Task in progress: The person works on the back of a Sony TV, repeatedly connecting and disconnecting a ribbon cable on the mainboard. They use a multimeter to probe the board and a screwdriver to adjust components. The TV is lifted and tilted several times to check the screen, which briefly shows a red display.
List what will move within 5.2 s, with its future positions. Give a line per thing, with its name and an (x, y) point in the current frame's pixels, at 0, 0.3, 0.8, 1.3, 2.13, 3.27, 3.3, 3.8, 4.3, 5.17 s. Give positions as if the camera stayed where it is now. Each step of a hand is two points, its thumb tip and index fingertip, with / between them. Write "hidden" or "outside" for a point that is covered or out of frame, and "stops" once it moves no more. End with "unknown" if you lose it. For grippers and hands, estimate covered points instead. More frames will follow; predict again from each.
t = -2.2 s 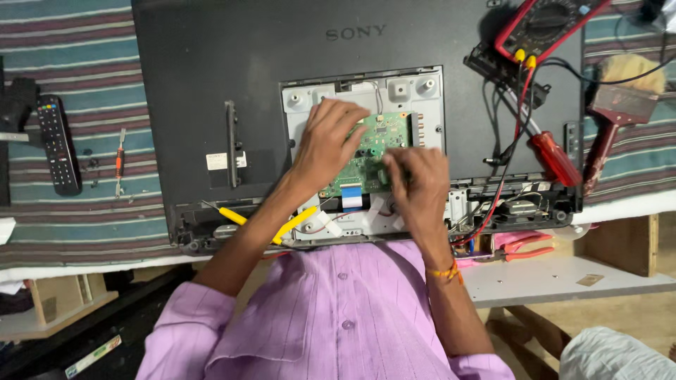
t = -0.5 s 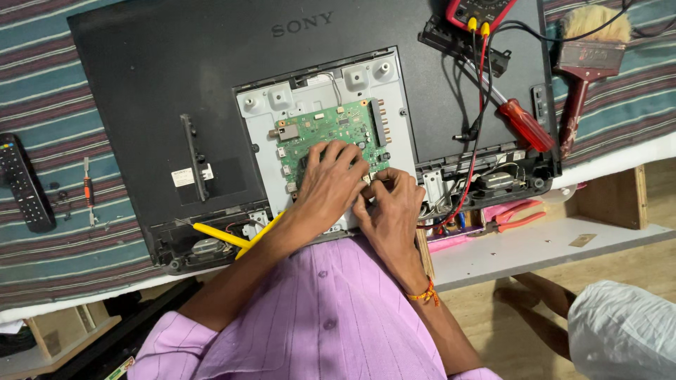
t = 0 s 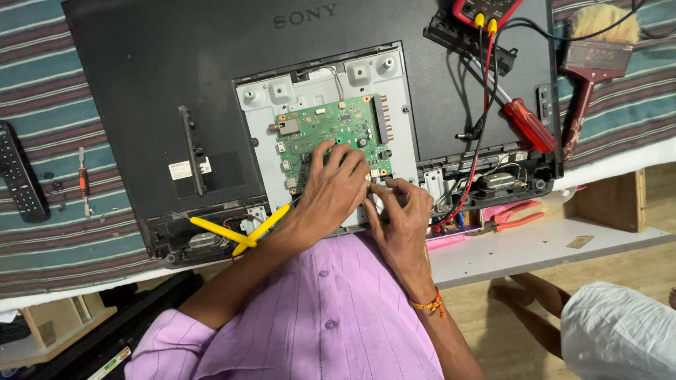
narrow black plastic strip: (191, 150) (191, 150) (191, 150) (191, 150) (191, 150) (191, 150) (191, 150) (167, 163) (95, 194) (69, 232)
notched black plastic cover: (470, 43) (470, 43) (470, 43) (470, 43) (470, 43) (470, 43) (470, 43) (470, 43) (456, 53) hidden
wire harness with white connector: (373, 185) (371, 184) (367, 183) (368, 184) (368, 190) (349, 195) stops
left hand: (364, 185)/(366, 169) (360, 186)/(364, 170) (359, 185)/(362, 172) (353, 185)/(360, 173) (350, 192)/(358, 178) outside/(287, 368) outside/(287, 368) (191, 172)/(174, 183) (114, 197)/(105, 197) (68, 239)/(101, 219)
right hand: (369, 204)/(375, 188) (376, 206)/(372, 183) (373, 206)/(366, 182) (374, 203)/(368, 183) (386, 205)/(381, 189) (434, 196)/(431, 186) (433, 196)/(431, 186) (436, 162)/(451, 144) (473, 85)/(491, 54) (424, 141)/(425, 141)

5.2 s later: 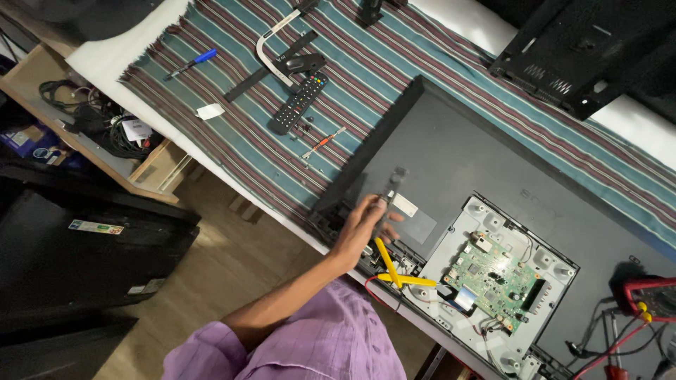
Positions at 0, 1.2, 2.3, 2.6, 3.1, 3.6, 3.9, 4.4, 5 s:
narrow black plastic strip: (388, 201) (255, 142) (273, 165) stops
notched black plastic cover: hidden (238, 128) (267, 151) stops
large red-handled screwdriver: (615, 364) (615, 364) outside outside (536, 366) (520, 353) (511, 343) (504, 339) (510, 341)
left hand: (381, 202)/(389, 205) (266, 152)/(252, 128) (384, 184)/(385, 174) (446, 231)/(450, 230) (480, 269)/(481, 270) (475, 268)/(478, 269) (474, 265)/(476, 266) stops
right hand: (589, 355)/(582, 355) (429, 288)/(436, 277) outside outside outside (551, 374)/outside (536, 368)/outside (528, 362)/outside (530, 364)/outside

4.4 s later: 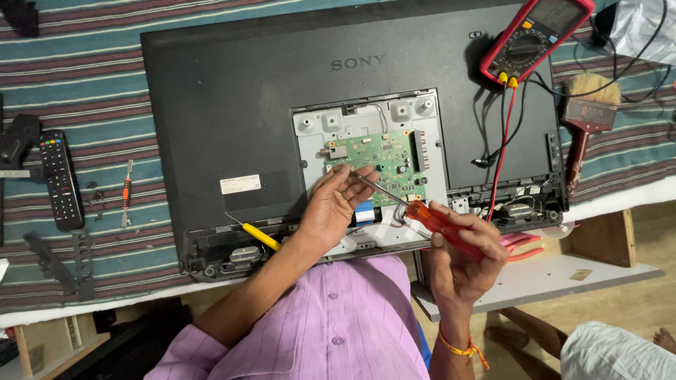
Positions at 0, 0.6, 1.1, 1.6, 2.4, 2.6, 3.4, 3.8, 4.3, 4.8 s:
large red-handled screwdriver: (423, 213) (428, 209) (444, 214) (498, 216) (467, 201) (461, 208) (459, 216) (460, 217) (454, 219) (464, 218)
left hand: (344, 169)/(348, 171) (346, 169)/(353, 168) (352, 171)/(361, 171) (347, 183)/(360, 190) (384, 197)/(387, 192) (427, 215)/(431, 191) (431, 214)/(455, 202) (434, 216)/(447, 205) (427, 214)/(451, 205) (431, 214)/(442, 207)
right hand: (439, 233)/(467, 236) (442, 232)/(473, 228) (449, 221)/(510, 218) (499, 225)/(575, 222) (462, 208)/(513, 184) (442, 200)/(493, 183) (460, 223)/(481, 185) (446, 205)/(469, 183) (452, 224)/(463, 199) (449, 215)/(482, 182)

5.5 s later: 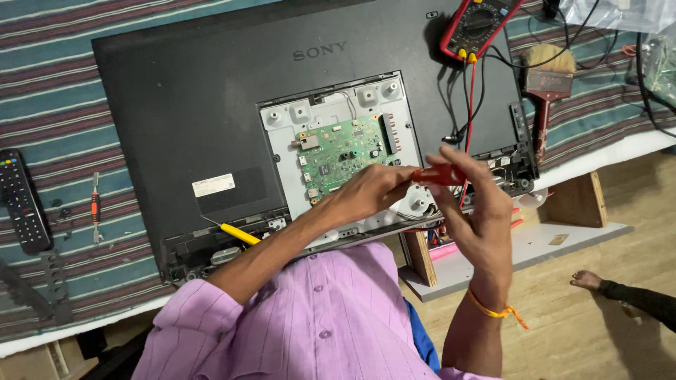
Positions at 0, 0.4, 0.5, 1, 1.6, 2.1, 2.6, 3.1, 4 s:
large red-handled screwdriver: (428, 175) (436, 182) (430, 182) (439, 172) (434, 174) (438, 169) (432, 176) (181, 156) (63, 233)
red digital multimeter: (478, 22) (478, 22) (478, 22) (478, 22) (478, 22) (478, 22) (478, 22) (478, 22) (485, 6)
left hand: (406, 191)/(423, 174) (407, 183)/(417, 156) (394, 168)/(399, 146) (369, 165)/(373, 163) (368, 168)/(373, 168) (370, 169)/(374, 169) (393, 186)/(394, 168) (186, 181)/(177, 173) (258, 212)/(249, 190)
right hand: (424, 183)/(451, 143) (418, 181)/(454, 143) (420, 192)/(444, 150) (434, 178)/(466, 132) (426, 181)/(453, 140) (426, 166)/(459, 138) (421, 169)/(447, 151) (486, 83)/(503, 67) (456, 32)/outside

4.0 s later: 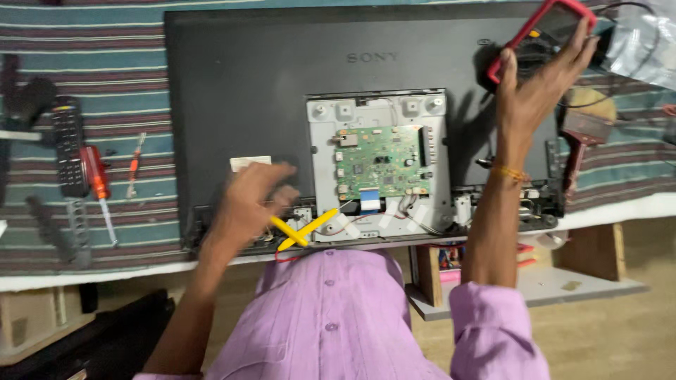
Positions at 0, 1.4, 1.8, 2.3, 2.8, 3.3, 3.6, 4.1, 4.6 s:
red digital multimeter: (540, 39) hidden (109, 154) (71, 85) (81, 85) stops
pair of yellow test probes: (300, 232) (59, 299) outside outside outside (35, 177) stops
black power cable with barrel plug: (485, 163) (485, 163) (485, 163) (485, 163) (485, 163) (497, 191) (496, 172) (446, 160) (442, 167)
left hand: (286, 195)/(281, 173) (131, 289)/(126, 267) outside outside outside (73, 180)/(56, 169) (170, 179)/(153, 168) (218, 194)/(206, 184) (210, 192)/(206, 188)

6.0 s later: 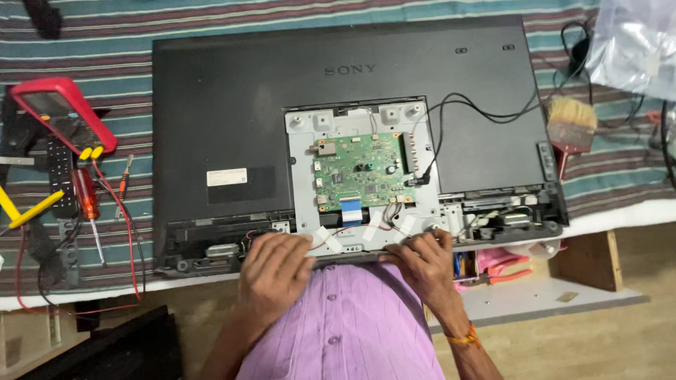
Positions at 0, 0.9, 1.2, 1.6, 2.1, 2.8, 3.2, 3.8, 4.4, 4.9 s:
Sony flat-screen TV: (356, 134) outside outside outside outside outside outside outside outside outside
left hand: (311, 257)/(307, 241) outside outside outside outside outside outside outside outside outside
right hand: (380, 258)/(388, 246) outside outside outside outside outside outside outside outside outside

